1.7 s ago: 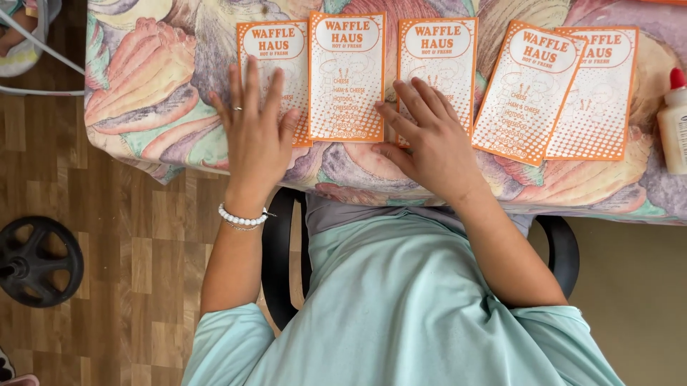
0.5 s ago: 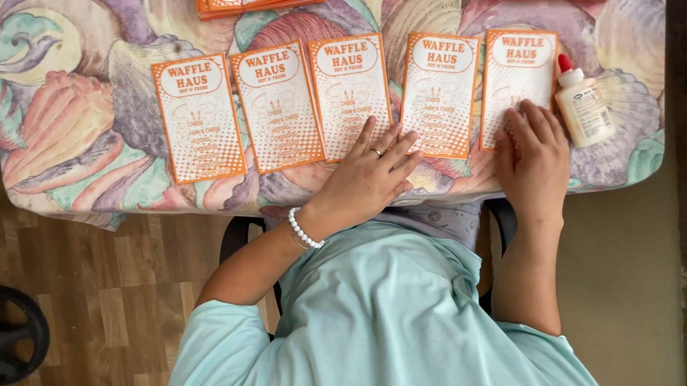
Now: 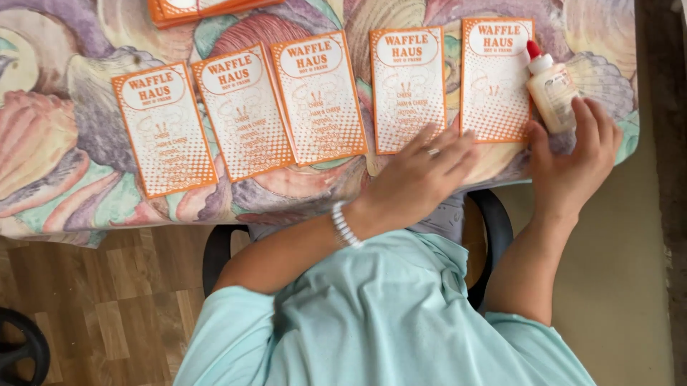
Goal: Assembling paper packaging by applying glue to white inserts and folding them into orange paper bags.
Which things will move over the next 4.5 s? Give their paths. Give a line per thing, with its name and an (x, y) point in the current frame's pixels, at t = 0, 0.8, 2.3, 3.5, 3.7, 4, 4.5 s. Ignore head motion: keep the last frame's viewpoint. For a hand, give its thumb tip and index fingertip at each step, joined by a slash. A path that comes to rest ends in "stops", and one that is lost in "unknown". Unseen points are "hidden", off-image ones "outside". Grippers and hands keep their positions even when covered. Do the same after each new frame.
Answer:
white glue bottle with red tip: (553, 92) (670, 89) (652, 131) (590, 127) (574, 123) (571, 124) (578, 131)
orange and white Waffle Haus paper bag: (497, 79) (490, 73) (475, 59) (519, 88) (527, 78) (538, 76) (527, 72)
left hand: (461, 170)/(475, 154) (510, 133)/(511, 150) (514, 137)/(516, 124) (517, 73)/(542, 73) (511, 64)/(531, 65) (500, 52)/(512, 56) (485, 47)/(509, 23)
right hand: (536, 119)/(568, 105) outside/(664, 100) (667, 150)/(638, 134) (567, 128)/(590, 128) (563, 121)/(584, 117) (565, 119)/(595, 110) (545, 126)/(605, 111)

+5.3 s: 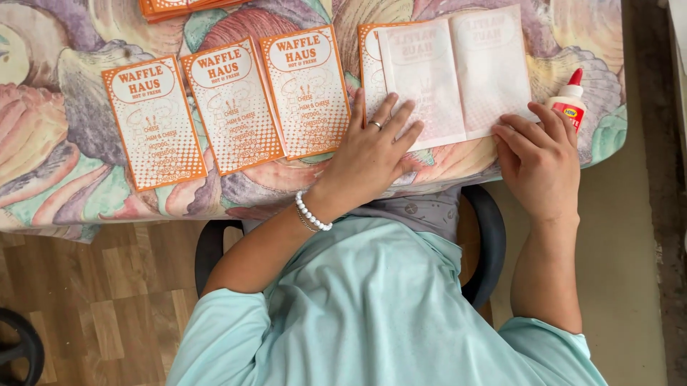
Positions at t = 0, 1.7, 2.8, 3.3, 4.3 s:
white glue bottle with red tip: (567, 105) hidden (463, 128) (487, 126) (557, 124)
orange and white Waffle Haus paper bag: (456, 77) (452, 74) (446, 81) (446, 83) (449, 94)
left hand: (420, 164)/(419, 124) (396, 185)/(400, 144) (391, 177)/(398, 145) stops

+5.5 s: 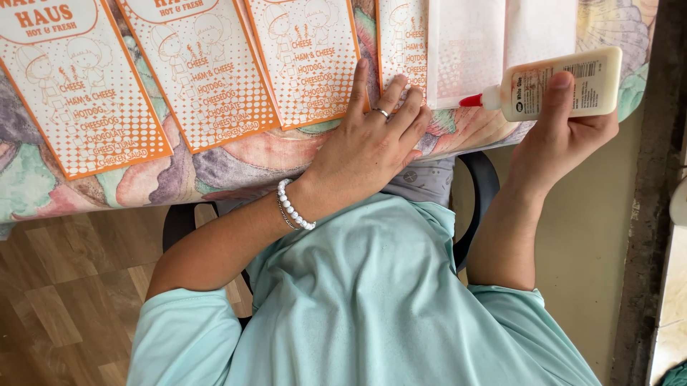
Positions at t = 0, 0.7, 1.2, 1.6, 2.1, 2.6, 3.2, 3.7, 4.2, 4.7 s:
white glue bottle with red tip: (554, 86) (549, 82) (517, 58) (518, 24) outside outside outside outside outside outside
orange and white Waffle Haus paper bag: (499, 43) (497, 38) (487, 20) outside outside (481, 15) (483, 17) (481, 12) (487, 5) outside
left hand: (419, 146)/(424, 106) (418, 141)/(421, 105) (414, 136)/(420, 108) (411, 132)/(420, 105) (418, 134)/(423, 103) (418, 130)/(423, 100) (418, 128)/(422, 100) (414, 127)/(421, 98) (415, 128)/(424, 98) (436, 97)/(444, 48)
right hand: (565, 73)/(557, 104) (552, 79)/(581, 88) (523, 51)/(534, 70) (521, 19)/(531, 37) outside outside outside outside outside outside

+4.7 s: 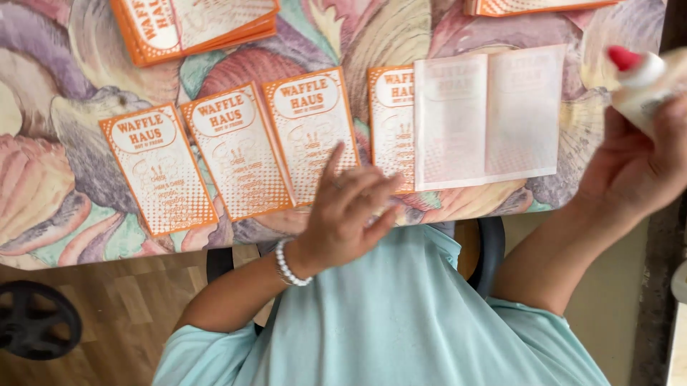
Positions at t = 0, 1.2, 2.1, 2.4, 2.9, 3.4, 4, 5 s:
white glue bottle with red tip: (651, 91) (635, 139) outside stops
orange and white Waffle Haus paper bag: (488, 116) (491, 136) (573, 265) (531, 214) (572, 165) (547, 160) (504, 176) (460, 143)
left hand: (404, 202)/(405, 174) (485, 86)/(491, 69) (518, 174)/(547, 184) (481, 183)/(529, 191) (524, 153)/(512, 147) (514, 161)/(507, 123) (516, 155)/(516, 140) (407, 117)/(405, 96)
right hand: (674, 100)/(671, 61) (633, 135)/(649, 137) (624, 188)/(596, 134) (569, 170)/(567, 173) (635, 220)/outside (579, 151)/outside (559, 142)/(541, 144) (516, 99)/(615, 6)

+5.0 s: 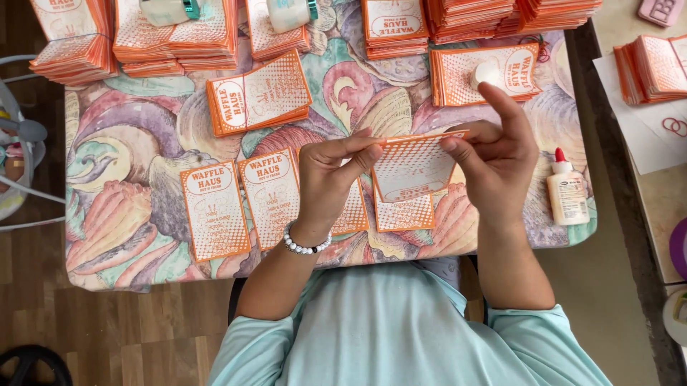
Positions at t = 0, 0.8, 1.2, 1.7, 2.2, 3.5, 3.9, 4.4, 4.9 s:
orange and white Waffle Haus paper bag: (414, 166) (483, 160) (489, 158) (495, 163) (484, 166) (440, 154) (434, 149) (428, 151) (417, 147)
left hand: (378, 150)/(377, 138) (413, 134)/(408, 131) (420, 139)/(420, 134) (423, 140)/(423, 135) (415, 135)/(417, 129) (385, 141)/(386, 139) (360, 137)/(360, 136) (353, 136)/(352, 134) (379, 142)/(384, 140)
right hand: (445, 140)/(486, 89) (554, 154)/(578, 128) (558, 149)/(595, 135) (567, 152)/(611, 138) (558, 146)/(595, 131) (593, 144)/(572, 145) (513, 152)/(570, 81) (500, 132)/(553, 101) (421, 152)/(442, 119)

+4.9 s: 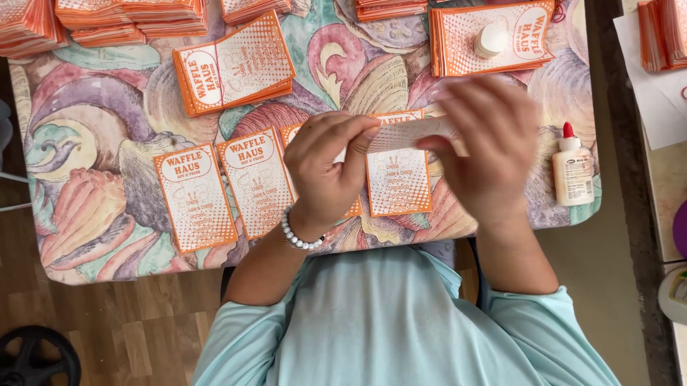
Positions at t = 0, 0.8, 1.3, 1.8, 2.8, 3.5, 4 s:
white glue bottle with red tip: (572, 170) (572, 170) (572, 170) (572, 170) (572, 170) (587, 182) (464, 194)
orange and white Waffle Haus paper bag: (413, 133) (442, 163) (431, 140) (430, 154) (516, 134) (510, 142) (510, 142)
orange and white Waffle Haus paper bag: (398, 168) (398, 168) (398, 168) (398, 168) (406, 159) (429, 173) (416, 197)
left hand: (370, 126)/(375, 122) (389, 138)/(388, 142) (343, 125)/(344, 120) (350, 137)/(349, 131) (418, 212)/(412, 193) (429, 195)/(428, 192) (396, 201)/(397, 185)
right hand: (418, 136)/(444, 97) (519, 134)/(505, 148) (537, 145)/(588, 63) (527, 133)/(576, 93) (538, 133)/(583, 91) (586, 188)/(594, 173) (468, 185)/(470, 171)

